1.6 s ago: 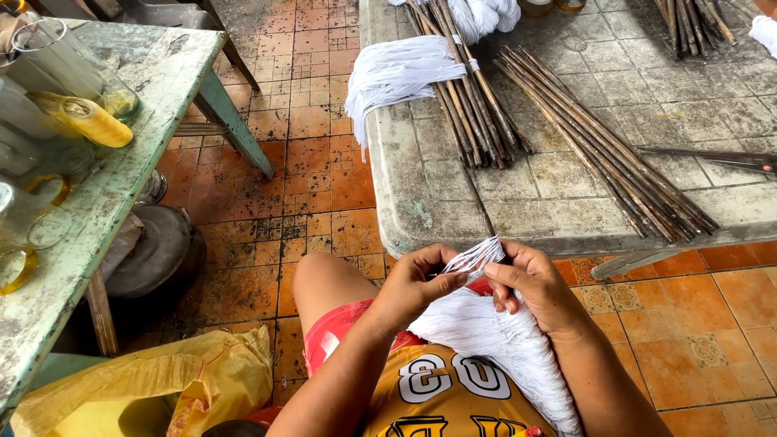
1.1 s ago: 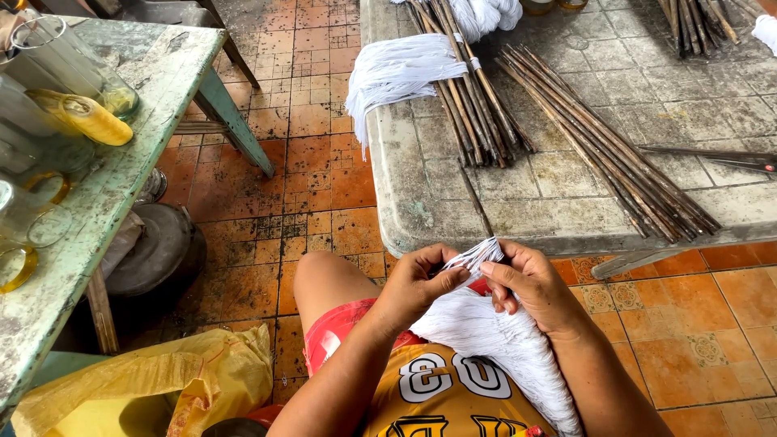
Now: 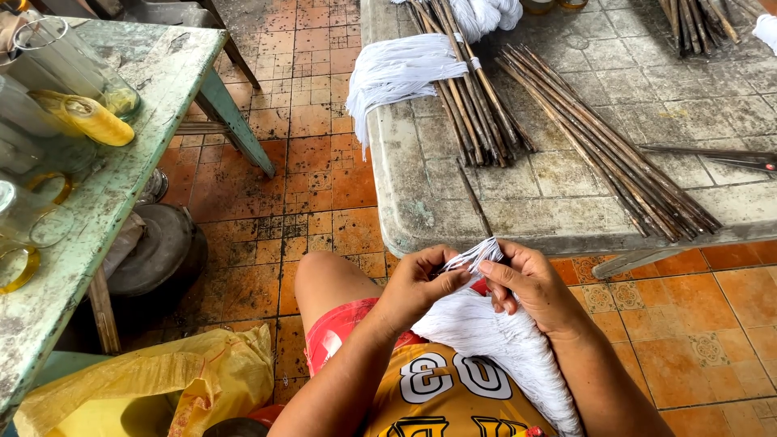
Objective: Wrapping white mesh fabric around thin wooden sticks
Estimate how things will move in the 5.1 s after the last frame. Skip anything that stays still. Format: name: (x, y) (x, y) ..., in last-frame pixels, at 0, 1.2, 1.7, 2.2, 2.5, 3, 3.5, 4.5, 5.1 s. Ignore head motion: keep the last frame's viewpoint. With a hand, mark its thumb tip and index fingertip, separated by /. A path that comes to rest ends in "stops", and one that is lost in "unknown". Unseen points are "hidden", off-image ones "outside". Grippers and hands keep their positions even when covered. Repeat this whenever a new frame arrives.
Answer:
thin dark wooden stick: (482, 216) (480, 218) (480, 217) (479, 218) (478, 217) (477, 216) (476, 219) (455, 235) (485, 220)
large bundle of white strings: (500, 340) (501, 341) (500, 341) (501, 341) (500, 340) (499, 340) (495, 340) (480, 346) (487, 346)
small bunch of white strings: (472, 257) (472, 259) (472, 259) (474, 258) (474, 259) (473, 261) (462, 246) (452, 250) (472, 248)
left hand: (473, 275)/(468, 274) (475, 278)/(467, 275) (483, 287)/(470, 279) (481, 278)/(470, 276) (463, 263)/(463, 278) (456, 251)/(449, 280) (467, 246)/(457, 247) (422, 250)/(415, 190) (489, 299)/(492, 289)
right hand: (484, 268)/(474, 259) (484, 269)/(475, 264) (484, 269)/(474, 264) (485, 271)/(474, 265) (485, 272)/(472, 259) (483, 272)/(470, 257) (478, 270)/(471, 266) (464, 293)/(458, 293) (489, 281)/(477, 280)

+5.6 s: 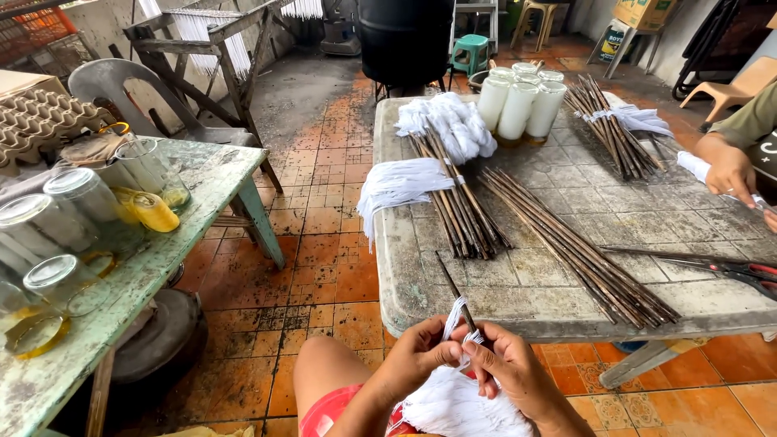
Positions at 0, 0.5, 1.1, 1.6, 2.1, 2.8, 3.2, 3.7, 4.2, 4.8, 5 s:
thin dark wooden stick: (459, 297) (458, 300) (467, 298) (467, 298) (484, 296) (449, 306) (452, 302) (456, 298) (448, 298) (454, 296) (455, 297)
small bunch of white strings: (454, 317) (452, 315) (452, 317) (454, 320) (425, 330) (453, 327) (451, 316) (450, 320) (443, 321) stops
left hand: (460, 349)/(467, 331) (449, 324)/(455, 331) (447, 337)/(449, 342) (454, 347)/(455, 310) (350, 371)/(361, 356) (444, 301)/(459, 276) (452, 319)/(450, 326) (446, 329)/(443, 338) (432, 327)/(433, 337) (432, 322)/(435, 328) (425, 315)/(428, 327)
right hand: (468, 346)/(457, 336) (471, 343)/(463, 337) (475, 340)/(467, 334) (484, 345)/(471, 333) (495, 345)/(482, 324) (468, 358)/(452, 336) (464, 351)/(458, 329) (468, 348)/(466, 297) stops

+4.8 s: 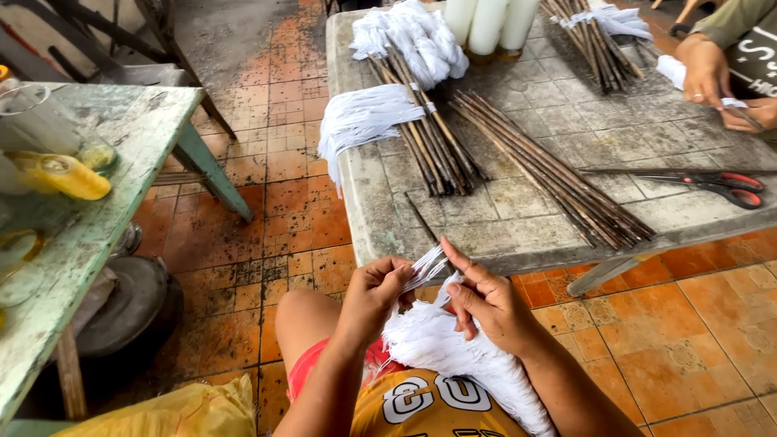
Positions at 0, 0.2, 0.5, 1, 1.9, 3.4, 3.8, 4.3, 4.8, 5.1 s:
right hand: (453, 290)/(444, 245) (452, 292)/(445, 242) (450, 290)/(443, 240) (449, 286)/(441, 240) (448, 285)/(440, 239) (448, 286)/(439, 241) (447, 286)/(441, 237) (437, 284)/(430, 280) (441, 286)/(436, 283) (446, 285)/(439, 274)

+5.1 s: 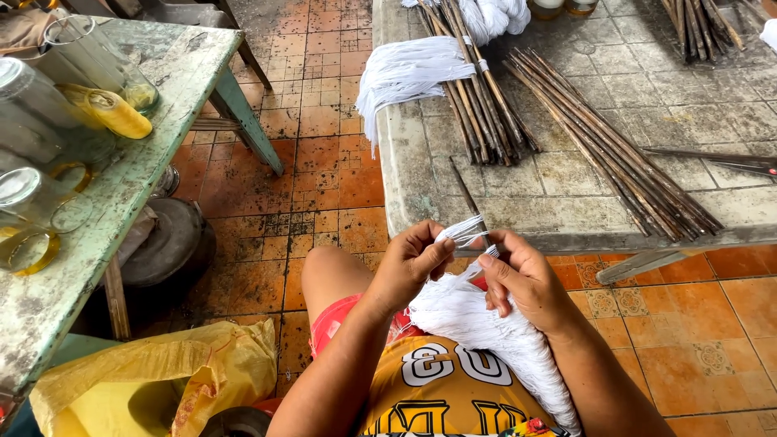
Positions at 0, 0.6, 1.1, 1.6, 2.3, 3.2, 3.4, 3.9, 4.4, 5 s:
thin dark wooden stick: (474, 210) (474, 211) (474, 210) (474, 210) (478, 214) (460, 223) (462, 217) (472, 214) stops
small bunch of white strings: (460, 232) (463, 236) (461, 234) (467, 240) (422, 244) (459, 243) (459, 243) (465, 243) stops
left hand: (454, 243)/(450, 248) (464, 257)/(459, 255) (460, 252)/(457, 253) (486, 274)/(478, 270) (335, 276)/(339, 268) (461, 276)/(459, 296) (470, 288)/(484, 300) (457, 286)/(463, 300) (462, 285)/(465, 293) (467, 254)/(451, 269)
right hand: (486, 261)/(479, 248) (481, 263)/(478, 266) (483, 260)/(480, 266) (483, 261)/(479, 265) (497, 272)/(480, 250) (471, 284)/(465, 275) (480, 279)/(472, 286) (481, 272)/(483, 281) (481, 273)/(481, 286) (482, 270)/(486, 288)

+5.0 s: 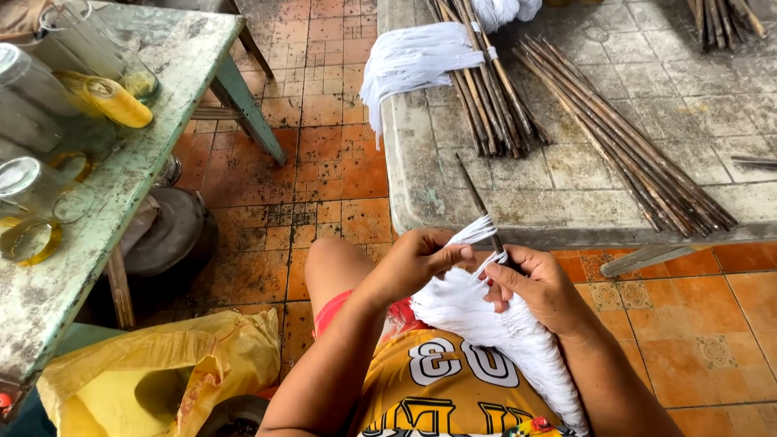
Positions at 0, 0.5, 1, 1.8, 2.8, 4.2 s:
thin dark wooden stick: (482, 209) (482, 208) (484, 205) (484, 206) (495, 242) (473, 210)
large bundle of white strings: (503, 328) (505, 326) (505, 324) (510, 325) (515, 319) (487, 325)
small bunch of white strings: (471, 233) (472, 237) (474, 234) (480, 242) hidden (480, 248)
left hand: (476, 250)/(459, 265) (481, 260)/(466, 273) (475, 260)/(465, 266) (482, 264)/(471, 272) (688, 125)/(681, 124) (203, 50)/(202, 42)
right hand: (490, 266)/(494, 285) (484, 266)/(487, 278) (490, 263)/(489, 273) (490, 262)/(490, 275) (508, 261)/(486, 250) (503, 254)/(453, 239)

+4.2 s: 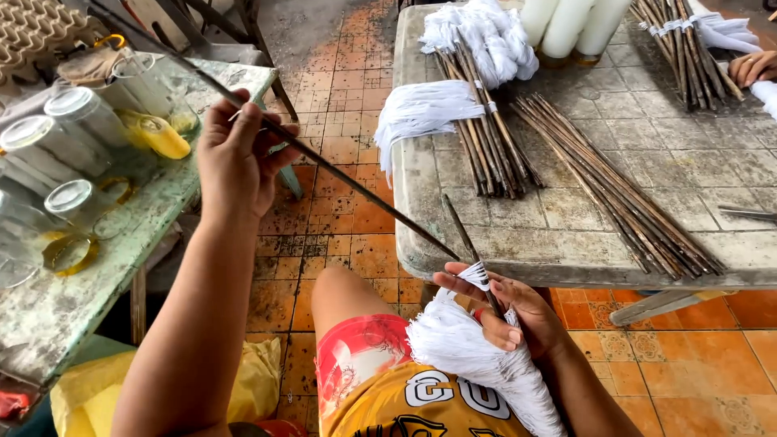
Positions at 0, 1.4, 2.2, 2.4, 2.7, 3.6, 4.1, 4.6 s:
thin dark wooden stick: (469, 246) (474, 257) (507, 246) (516, 253) (495, 244) (476, 257) (486, 256) (484, 256)
large bundle of white strings: (480, 354) (496, 362) (501, 351) (503, 352) (487, 352) (490, 366) (510, 373) (510, 366)
thin dark wooden stick: (289, 141) (468, 299) (478, 121) stops
small bunch of white strings: (471, 279) (482, 289) (425, 107) (433, 116) stops
left hand: (250, 107)/(250, 100) (379, 352)/(394, 338) (483, 142)/(479, 117) (509, 145)/(492, 140) (473, 247)/(479, 238) (493, 328)/(495, 320) (493, 323)/(499, 307) (484, 308)/(484, 306)
right hand: (494, 287)/(451, 272) (498, 278)/(463, 270) (525, 281)/(506, 276) (527, 284)/(515, 282) (502, 287)/(495, 275) (504, 293)/(478, 285) (522, 277)/(494, 284) (513, 293)/(487, 293)

